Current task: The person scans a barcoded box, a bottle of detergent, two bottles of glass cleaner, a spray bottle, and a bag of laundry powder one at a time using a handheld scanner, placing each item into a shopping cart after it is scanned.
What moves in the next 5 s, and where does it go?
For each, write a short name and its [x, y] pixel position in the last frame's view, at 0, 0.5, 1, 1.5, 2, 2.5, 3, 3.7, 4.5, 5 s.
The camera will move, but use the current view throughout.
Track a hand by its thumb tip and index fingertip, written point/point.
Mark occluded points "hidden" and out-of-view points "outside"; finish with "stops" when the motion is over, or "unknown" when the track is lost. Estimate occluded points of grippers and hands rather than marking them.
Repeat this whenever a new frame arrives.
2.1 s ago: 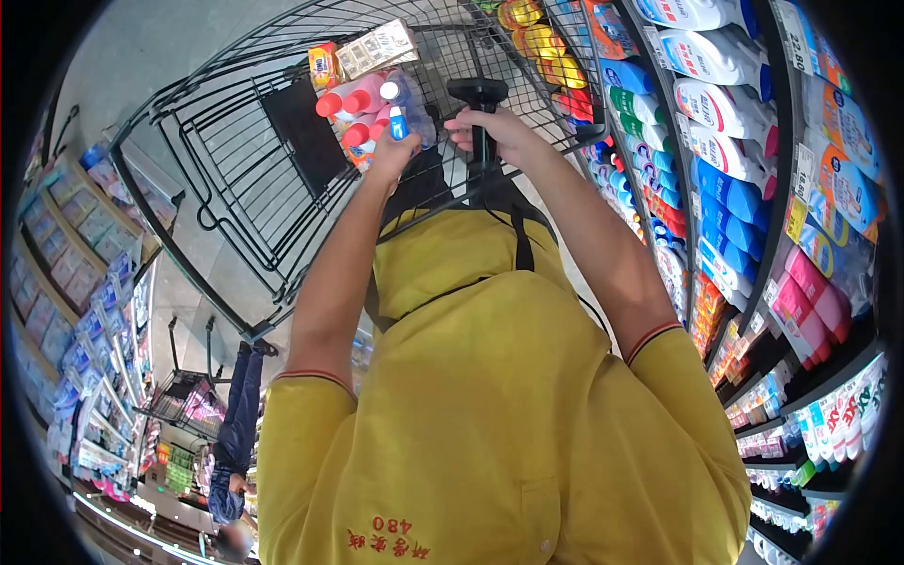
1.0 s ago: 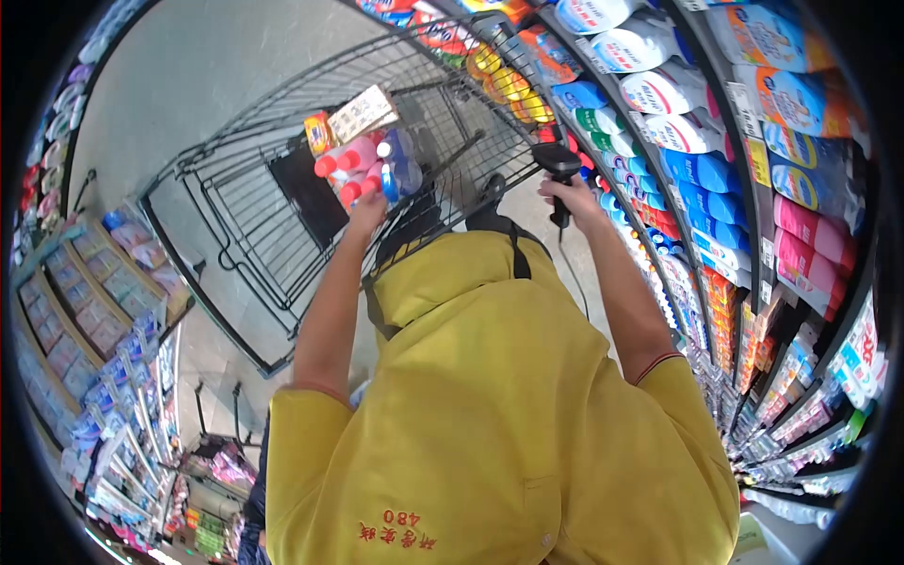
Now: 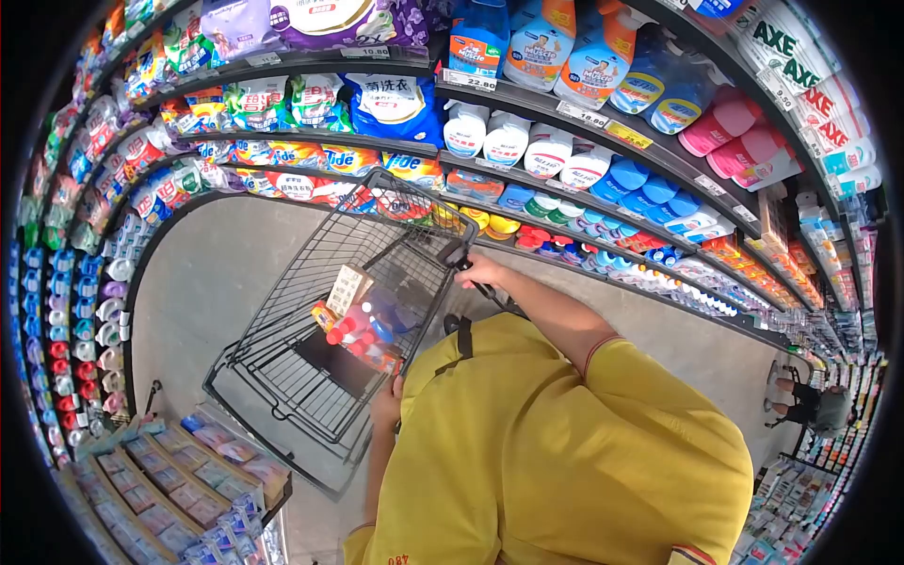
black handheld barcode scanner: [458, 258] [454, 262] [455, 257] [452, 264] [453, 264] [485, 241] [628, 140] [663, 103] [655, 111] [693, 138]
orange and blue spray bottle: [596, 64] [596, 64] [596, 64] [596, 64] [596, 64] [596, 64] [596, 64] [596, 64] [605, 58] [589, 85]
left hand: [400, 377]/[396, 377] [396, 375]/[391, 379] [399, 374]/[390, 376] [399, 377]/[392, 385] [399, 377]/[391, 382] [398, 378]/[392, 377] [462, 265]/[457, 247] [608, 84]/[592, 57] [652, 84]/[632, 58] [640, 90]/[626, 68]
right hand: [454, 276]/[457, 270] [452, 280]/[459, 267] [456, 275]/[465, 258] [456, 279]/[459, 266] [456, 281]/[459, 272] [490, 263]/[485, 253] [613, 151]/[603, 132] [656, 102]/[649, 82] [644, 113]/[638, 95] [683, 136]/[669, 110]

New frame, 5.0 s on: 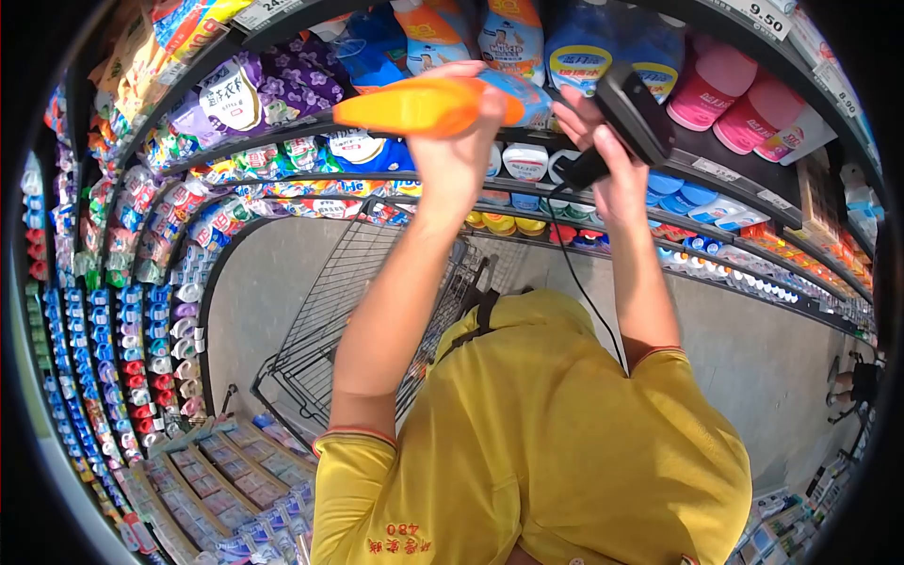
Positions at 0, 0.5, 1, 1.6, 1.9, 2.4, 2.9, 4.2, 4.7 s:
black handheld barcode scanner: [626, 123] [565, 175] [533, 204] [526, 227] [537, 256] [544, 244] [493, 230] [379, 298] [392, 301]
orange and blue spray bottle: [459, 105] [431, 229] [419, 235] [395, 237] [364, 239] [370, 247] [401, 270] [381, 328] [400, 327]
left hand: [496, 95]/[472, 74] [378, 229]/[388, 197] [368, 191]/[383, 166] [374, 220]/[387, 198] [330, 224]/[343, 204] [338, 234]/[345, 212] [372, 266]/[371, 247] [376, 324]/[379, 316] [393, 320]/[400, 318]
right hand: [600, 127]/[587, 91] [546, 205]/[538, 170] [515, 254]/[515, 216] [520, 264]/[518, 217] [536, 292]/[528, 246] [538, 277]/[532, 248] [485, 246]/[479, 237] [379, 320]/[381, 311] [389, 324]/[392, 313]

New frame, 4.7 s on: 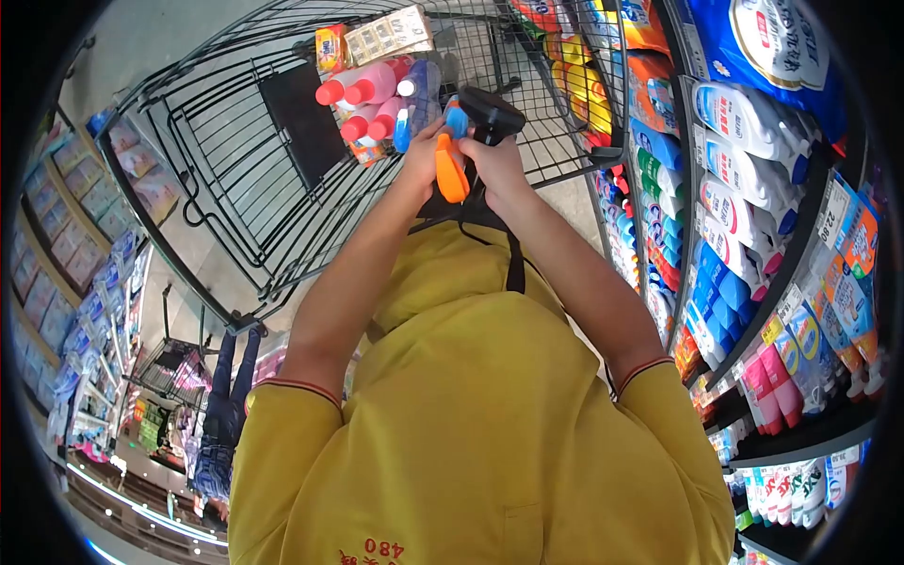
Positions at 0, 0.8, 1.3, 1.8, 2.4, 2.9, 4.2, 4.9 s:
black handheld barcode scanner: [490, 116] [470, 122] [472, 121] [475, 122] [565, 123] [692, 215] [818, 368] [782, 385]
orange and blue spray bottle: [453, 145] [444, 137] [443, 133] [440, 134] [432, 141] stops
orange and blue spray bottle: [830, 285] [830, 285] [830, 285] [830, 285] [830, 285] [830, 285] [856, 294] [811, 360]
left hand: [452, 129]/[446, 118] [442, 128]/[452, 128] [433, 123]/[449, 123] [418, 120]/[449, 123] [401, 140]/[405, 145] [507, 149]/[505, 130] [842, 368]/[866, 354] [803, 469]/[828, 461]
right hand: [459, 146]/[469, 125] [450, 135]/[448, 133] [452, 130]/[450, 129] [452, 130]/[450, 128] [551, 122]/[547, 130] [681, 234]/[670, 207] [819, 369]/[827, 353] [779, 378]/[785, 365]

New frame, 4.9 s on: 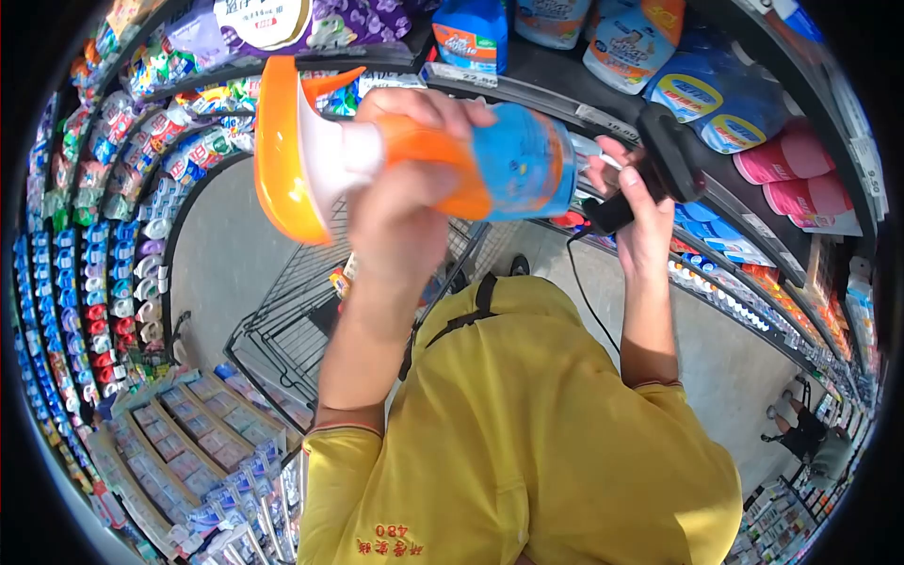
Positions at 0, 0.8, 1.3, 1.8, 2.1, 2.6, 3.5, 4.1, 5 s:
black handheld barcode scanner: [658, 162] [496, 182] [451, 218] [469, 269] [481, 269] [493, 269] [464, 220] [442, 194] [402, 258]
orange and blue spray bottle: [445, 160] [396, 208] [363, 231] [333, 240] [336, 239] [340, 239] [384, 245] [389, 290] [398, 282]
left hand: [448, 172]/[438, 111] [359, 204]/[388, 177] [340, 230]/[358, 203] [316, 243]/[327, 211] [320, 242]/[330, 211] [329, 241]/[335, 212] [388, 262]/[370, 221] [315, 297]/[373, 271] [397, 265]/[412, 266]
right hand: [625, 170]/[623, 154] [469, 215]/[478, 191] [451, 257]/[444, 230] [470, 293]/[462, 260] [482, 299]/[478, 258] [491, 294]/[492, 257] [459, 237]/[448, 230] [437, 226]/[440, 208] [399, 277]/[402, 273]

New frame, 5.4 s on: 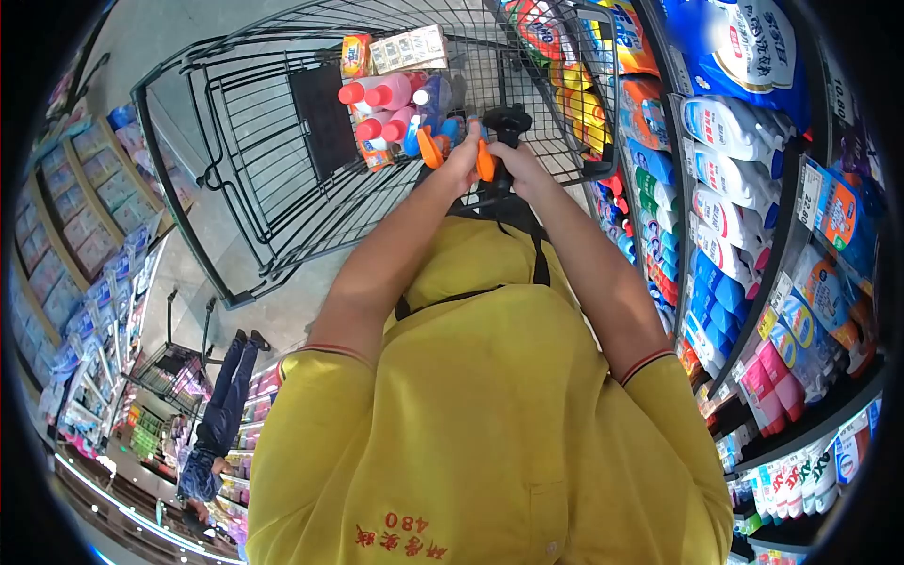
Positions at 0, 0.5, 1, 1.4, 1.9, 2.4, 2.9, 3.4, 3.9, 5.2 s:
black handheld barcode scanner: [507, 130] [499, 132] [587, 158] [608, 174] [598, 149] [584, 109] [611, 142] [655, 175] [836, 309] [764, 320]
clear blue glass cleaner spray bottle: [843, 215] [843, 215] [843, 215] [843, 215] [843, 215] [843, 215] [843, 215] [843, 215] [851, 219] [781, 251]
left hand: [475, 125]/[494, 140] [485, 135]/[484, 140] [454, 147]/[456, 139] [420, 200]/[411, 189] [406, 214]/[403, 194] [382, 199]/[386, 178] [409, 174]/[410, 158] [833, 286]/[867, 242] unknown
right hand: [487, 148]/[486, 143] [480, 148]/[480, 141] [570, 163]/[571, 155] [593, 191]/[598, 179] [587, 176]/[591, 157] [574, 138]/[577, 122] [599, 162]/[600, 149] [641, 191]/[642, 185] [829, 304]/[838, 290] [745, 324]/[755, 306]

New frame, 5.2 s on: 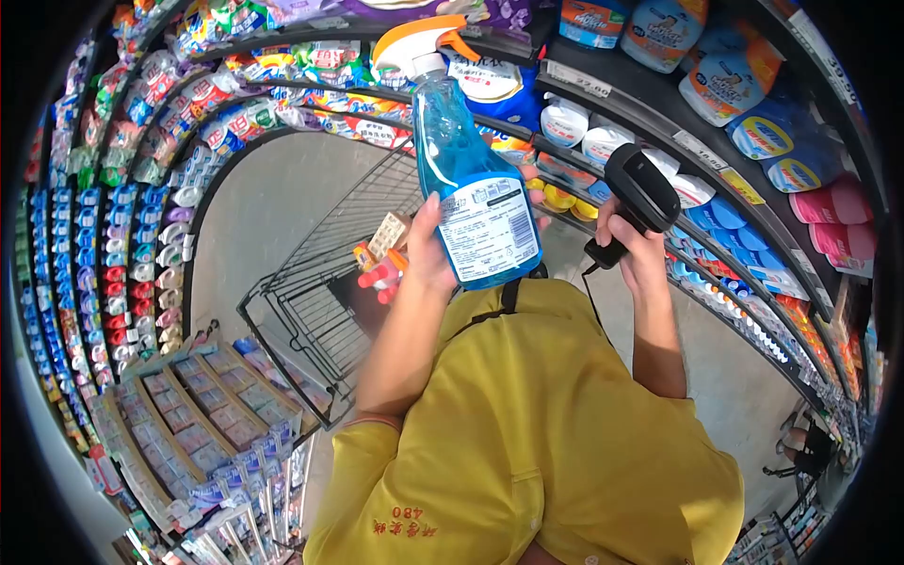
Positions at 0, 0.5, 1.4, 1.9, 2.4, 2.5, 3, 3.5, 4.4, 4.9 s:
black handheld barcode scanner: [637, 195] [607, 212] [617, 235] [610, 233] [604, 231] [607, 255] [616, 290] [605, 215] [473, 211] [432, 220]
clear blue glass cleaner spray bottle: [469, 177] [486, 199] [508, 210] [515, 213] [509, 213] [498, 211] [482, 203] [494, 222] [461, 239] [443, 243]
left hand: [432, 194]/[508, 150] [482, 234]/[533, 181] [543, 248]/[543, 215] [554, 254]/[548, 217] [533, 247]/[529, 219] [520, 240]/[517, 216] [490, 219]/[492, 207] [524, 252]/[505, 216] [467, 245]/[453, 222] [451, 273]/[446, 249]
right hand: [614, 221]/[611, 199] [572, 248]/[571, 220] [579, 277]/[584, 232] unknown

